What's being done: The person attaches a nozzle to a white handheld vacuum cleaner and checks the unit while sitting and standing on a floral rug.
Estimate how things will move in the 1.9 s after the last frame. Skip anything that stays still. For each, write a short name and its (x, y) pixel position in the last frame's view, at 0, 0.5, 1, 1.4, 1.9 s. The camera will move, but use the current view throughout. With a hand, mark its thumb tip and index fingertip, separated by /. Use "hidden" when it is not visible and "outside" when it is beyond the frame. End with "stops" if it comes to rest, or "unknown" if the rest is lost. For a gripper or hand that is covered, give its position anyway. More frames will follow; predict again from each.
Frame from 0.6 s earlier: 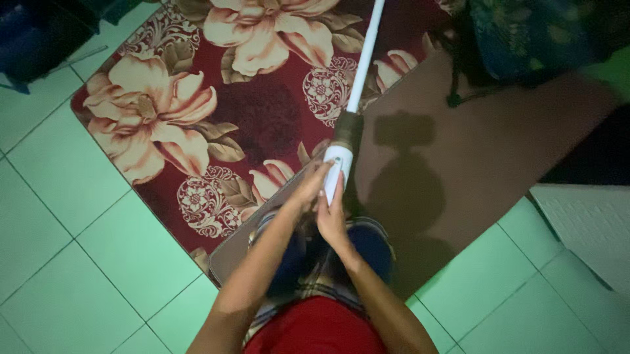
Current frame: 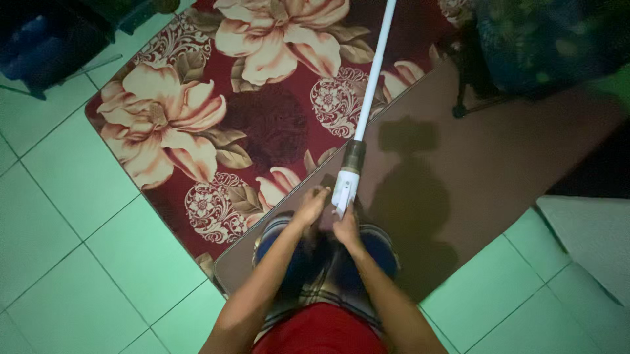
left hand: (327, 189)/(324, 191) (332, 204)/(322, 182) (329, 233)/(315, 202) (325, 231)/(309, 201) (325, 225)/(303, 187)
right hand: (335, 210)/(348, 194) (346, 212)/(361, 191) (348, 235)/(366, 207) (347, 234)/(367, 206) (349, 224)/(370, 195)

